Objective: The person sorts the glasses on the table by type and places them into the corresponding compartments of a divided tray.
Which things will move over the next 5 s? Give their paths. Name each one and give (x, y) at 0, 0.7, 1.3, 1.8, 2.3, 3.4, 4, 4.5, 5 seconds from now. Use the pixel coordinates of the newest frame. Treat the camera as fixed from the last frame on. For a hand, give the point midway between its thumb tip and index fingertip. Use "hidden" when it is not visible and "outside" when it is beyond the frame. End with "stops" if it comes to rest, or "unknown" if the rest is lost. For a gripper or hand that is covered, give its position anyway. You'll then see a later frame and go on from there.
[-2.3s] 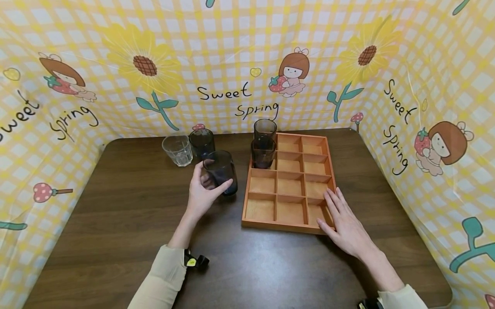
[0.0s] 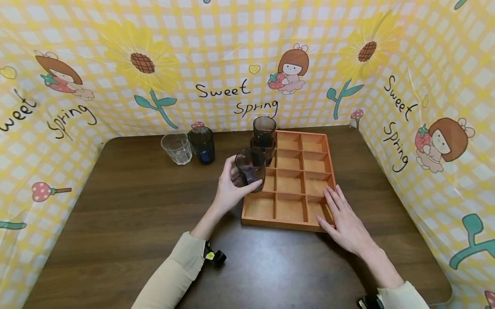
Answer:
dark tinted glass: (251, 169) (259, 167) (260, 169) stops
left hand: (244, 169) (252, 167) (251, 169) (252, 172) (252, 172) (249, 175) (235, 171) (214, 165) (202, 160)

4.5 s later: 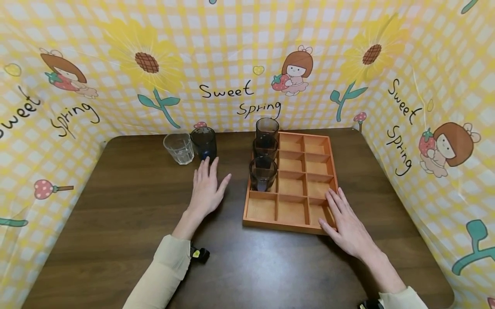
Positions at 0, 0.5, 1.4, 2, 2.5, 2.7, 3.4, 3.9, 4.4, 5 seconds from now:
dark tinted glass: (204, 144) (204, 144) (204, 144) (204, 144) (204, 145) (203, 145) (205, 147) (206, 149) (208, 159) (215, 163)
left hand: (216, 166) (204, 160) (197, 154) (199, 150) (199, 146) (199, 147) (199, 149) (200, 152) (199, 156) (207, 162)

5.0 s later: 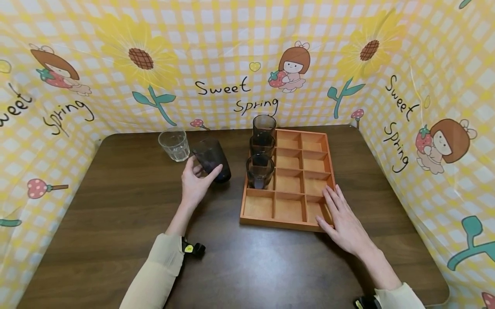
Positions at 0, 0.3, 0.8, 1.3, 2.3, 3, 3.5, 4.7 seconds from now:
dark tinted glass: (211, 161) (213, 165) (219, 170) (228, 176) (247, 187) (255, 191) (258, 195) (258, 197)
left hand: (204, 160) (206, 165) (212, 171) (221, 177) (240, 189) (246, 196) (248, 198) (248, 200)

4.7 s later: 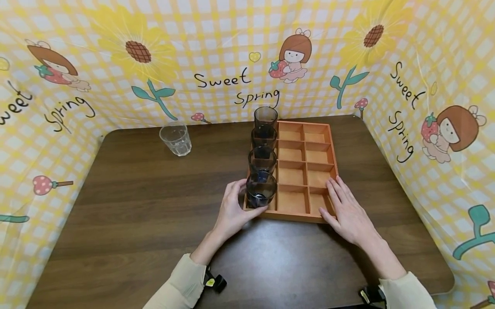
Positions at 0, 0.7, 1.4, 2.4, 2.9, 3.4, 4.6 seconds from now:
left hand: (250, 194) (235, 192) (194, 175) (174, 161) (169, 153) (167, 149) (167, 135)

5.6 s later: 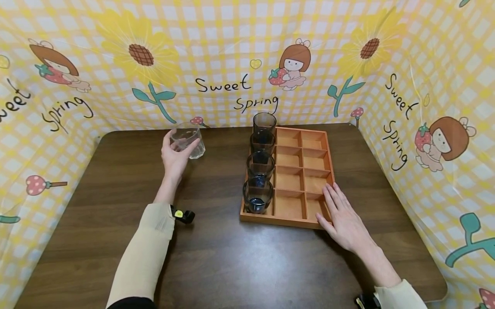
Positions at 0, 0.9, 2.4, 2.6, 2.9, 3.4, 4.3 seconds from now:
clear faceted glass: (188, 142) (213, 137) (269, 129) (277, 126) (283, 123) (291, 121) (292, 128)
left hand: (180, 134) (204, 130) (260, 119) (268, 118) (274, 113) (281, 112) (284, 121)

